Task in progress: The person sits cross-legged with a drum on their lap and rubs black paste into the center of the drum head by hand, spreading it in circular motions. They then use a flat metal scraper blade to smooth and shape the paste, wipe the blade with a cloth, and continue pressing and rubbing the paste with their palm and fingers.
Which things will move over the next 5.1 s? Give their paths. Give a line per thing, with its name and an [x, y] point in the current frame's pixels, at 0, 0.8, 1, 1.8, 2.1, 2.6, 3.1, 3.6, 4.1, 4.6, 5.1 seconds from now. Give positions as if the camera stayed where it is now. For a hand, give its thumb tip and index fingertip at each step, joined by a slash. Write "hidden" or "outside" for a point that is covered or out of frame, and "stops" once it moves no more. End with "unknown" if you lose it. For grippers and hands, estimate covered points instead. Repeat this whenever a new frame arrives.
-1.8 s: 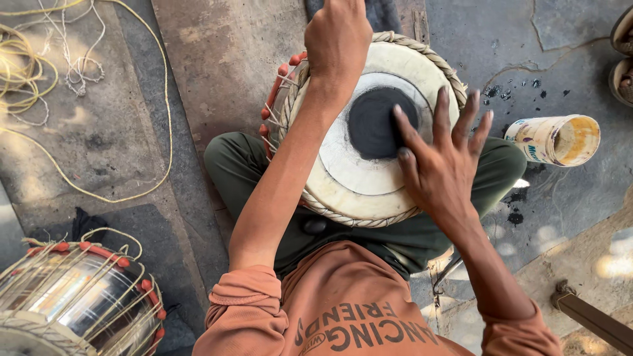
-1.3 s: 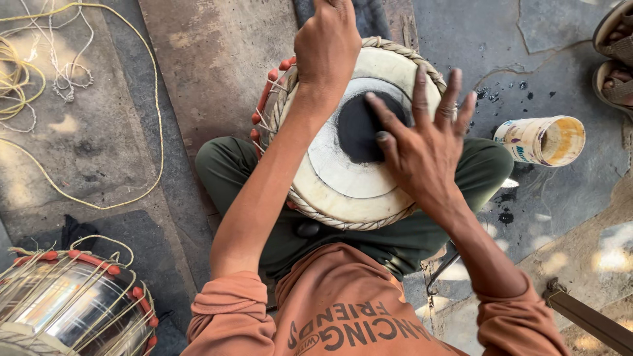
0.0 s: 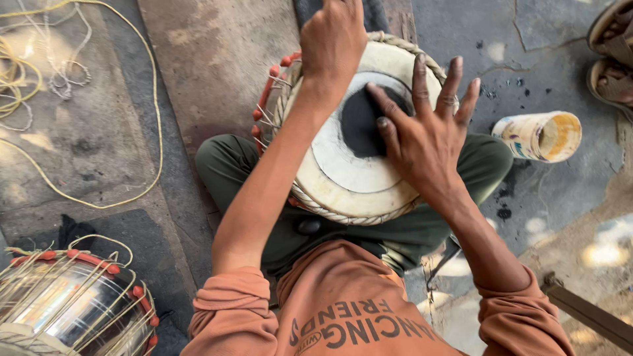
left hand: [347, 3]/outside [343, 2]/outside [341, 5]/outside [337, 1]/outside [334, 1]/outside [334, 1]/[327, 3] [335, 6]/[332, 18] [338, 4]/[334, 15] [336, 12]/[335, 28] [334, 12]/[332, 29] [329, 0]/[328, 12]
right hand: [382, 126]/[370, 94] [389, 161]/[387, 125] [361, 167]/[356, 133] [383, 158]/[384, 120] [380, 158]/[376, 123] [382, 163]/[380, 127] [391, 170]/[384, 137] [372, 152]/[345, 126] [380, 172]/[357, 152] [397, 167]/[374, 140] [390, 148]/[389, 109]

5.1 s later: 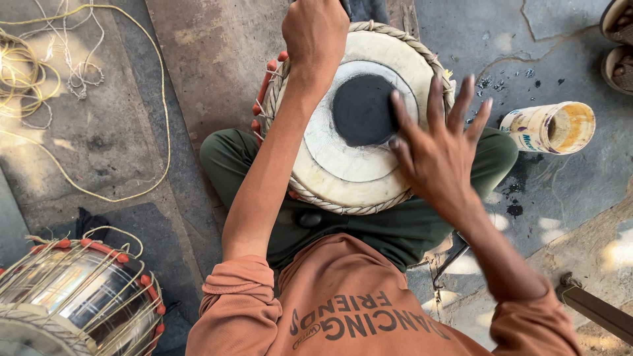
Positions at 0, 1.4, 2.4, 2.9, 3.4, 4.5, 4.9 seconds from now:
flat metal scraper blade: hidden [241, 62] [304, 63] [382, 131] [436, 188] [461, 193] [558, 119]
left hand: outside/[326, 7] [229, 127]/[231, 119] [278, 117]/[271, 107] [330, 174]/[307, 155] [363, 214]/[349, 198] [411, 212]/[408, 195] [251, 144]/[231, 127]
right hand: [388, 140]/[387, 100] [355, 137]/[354, 99] [369, 146]/[366, 112] [384, 181]/[395, 132] [420, 200]/[394, 182] [436, 197]/[433, 195] [627, 147]/[621, 132]

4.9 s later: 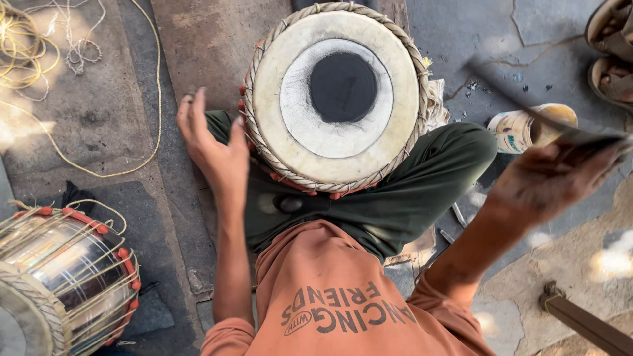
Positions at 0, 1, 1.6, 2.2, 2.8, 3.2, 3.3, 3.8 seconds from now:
tabla drum with cream head and black center: [334, 98] [333, 106] [332, 110] [332, 119] [328, 113] [332, 114] stops
flat metal scraper blade: [534, 112] [418, 25] stops
left hand: [234, 121]/[215, 103] [418, 222]/[459, 166] [386, 117]/[366, 80] [405, 188]/[401, 128] [409, 254]/[454, 220] [372, 119]/[388, 53] [424, 218]/[439, 179] [384, 100]/[393, 16]
right hand: [599, 142]/[595, 128] [377, 57]/[367, 44] [398, 66]/[377, 61] [392, 62]/[389, 72] [399, 56]/[397, 55] [397, 66]/[397, 64] [399, 61]/[398, 62] [427, 49]/[430, 57]

